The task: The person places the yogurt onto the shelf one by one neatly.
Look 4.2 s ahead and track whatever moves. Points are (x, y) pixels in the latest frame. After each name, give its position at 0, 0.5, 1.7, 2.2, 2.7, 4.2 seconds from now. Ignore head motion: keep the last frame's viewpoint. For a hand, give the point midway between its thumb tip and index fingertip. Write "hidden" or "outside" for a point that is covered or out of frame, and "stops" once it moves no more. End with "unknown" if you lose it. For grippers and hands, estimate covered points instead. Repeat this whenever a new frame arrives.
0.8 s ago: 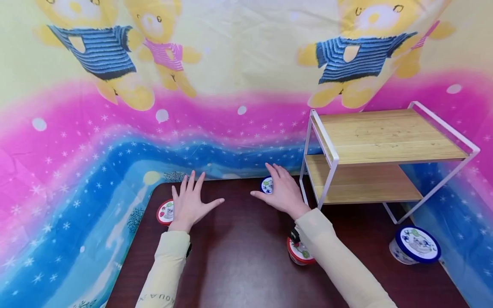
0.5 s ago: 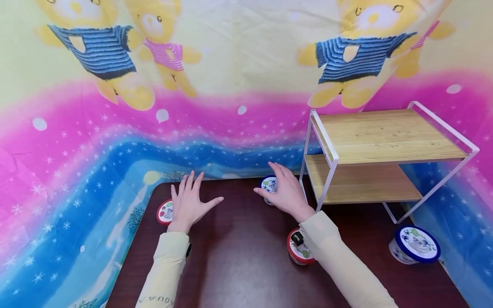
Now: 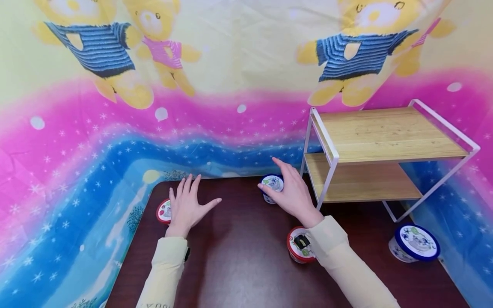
left hand: (211, 187) (208, 191) (187, 206) (179, 208) (173, 208) (172, 211)
right hand: (268, 171) (272, 171) (299, 168) (317, 166) (342, 160) (427, 162)

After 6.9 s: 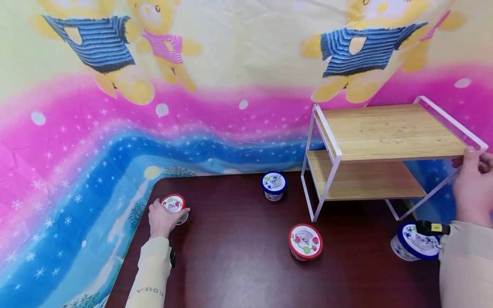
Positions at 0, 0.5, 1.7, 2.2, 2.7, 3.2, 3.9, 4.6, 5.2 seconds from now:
red-lidded strawberry yogurt cup: (174, 206) (174, 207) (180, 202) (184, 194) (191, 190) (198, 187) (205, 184) (214, 180) (220, 177)
left hand: (173, 205) (173, 206) (178, 197) (184, 189) (192, 185) (199, 181) (207, 178) (216, 174) (222, 170)

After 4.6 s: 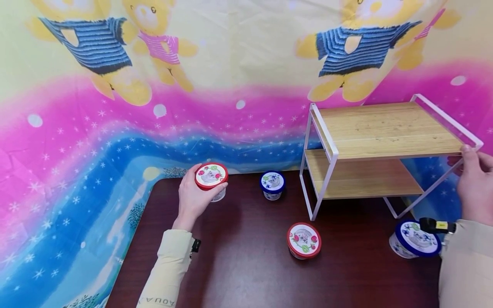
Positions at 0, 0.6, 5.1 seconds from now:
red-lidded strawberry yogurt cup: (212, 180) (218, 177) (283, 182)
left hand: (214, 174) (220, 170) (288, 176)

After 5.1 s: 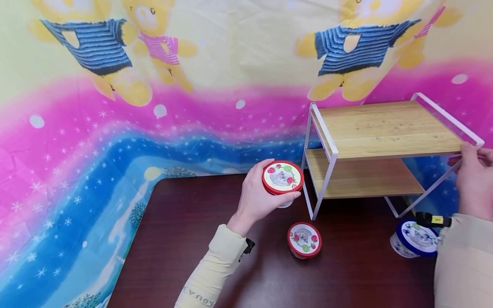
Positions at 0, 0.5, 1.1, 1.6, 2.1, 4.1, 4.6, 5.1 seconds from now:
red-lidded strawberry yogurt cup: (283, 181) (295, 180) (312, 178) (328, 182) (347, 187) (383, 126) (377, 117) (369, 120)
left hand: (288, 175) (300, 173) (318, 172) (334, 178) (352, 181) (385, 119) (380, 110) (371, 113)

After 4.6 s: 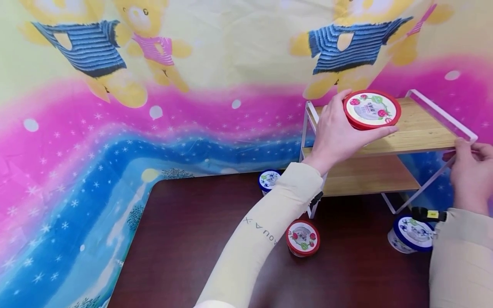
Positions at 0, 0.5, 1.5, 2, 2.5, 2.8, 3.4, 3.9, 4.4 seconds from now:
red-lidded strawberry yogurt cup: (371, 115) (363, 117) stops
left hand: (374, 107) (365, 111) (363, 109) (363, 109) (355, 99) (342, 96) (325, 93) (310, 102) (300, 119)

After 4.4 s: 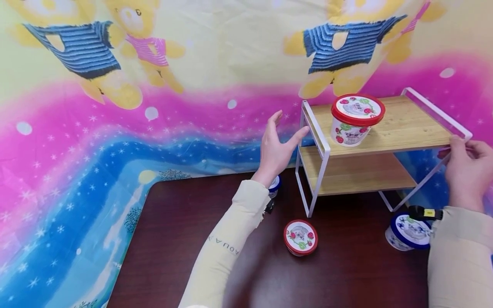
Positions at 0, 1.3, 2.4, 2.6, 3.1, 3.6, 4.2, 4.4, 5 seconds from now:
left hand: (296, 118) (276, 159) (265, 171) (263, 171) (267, 174) (272, 174) (268, 179) stops

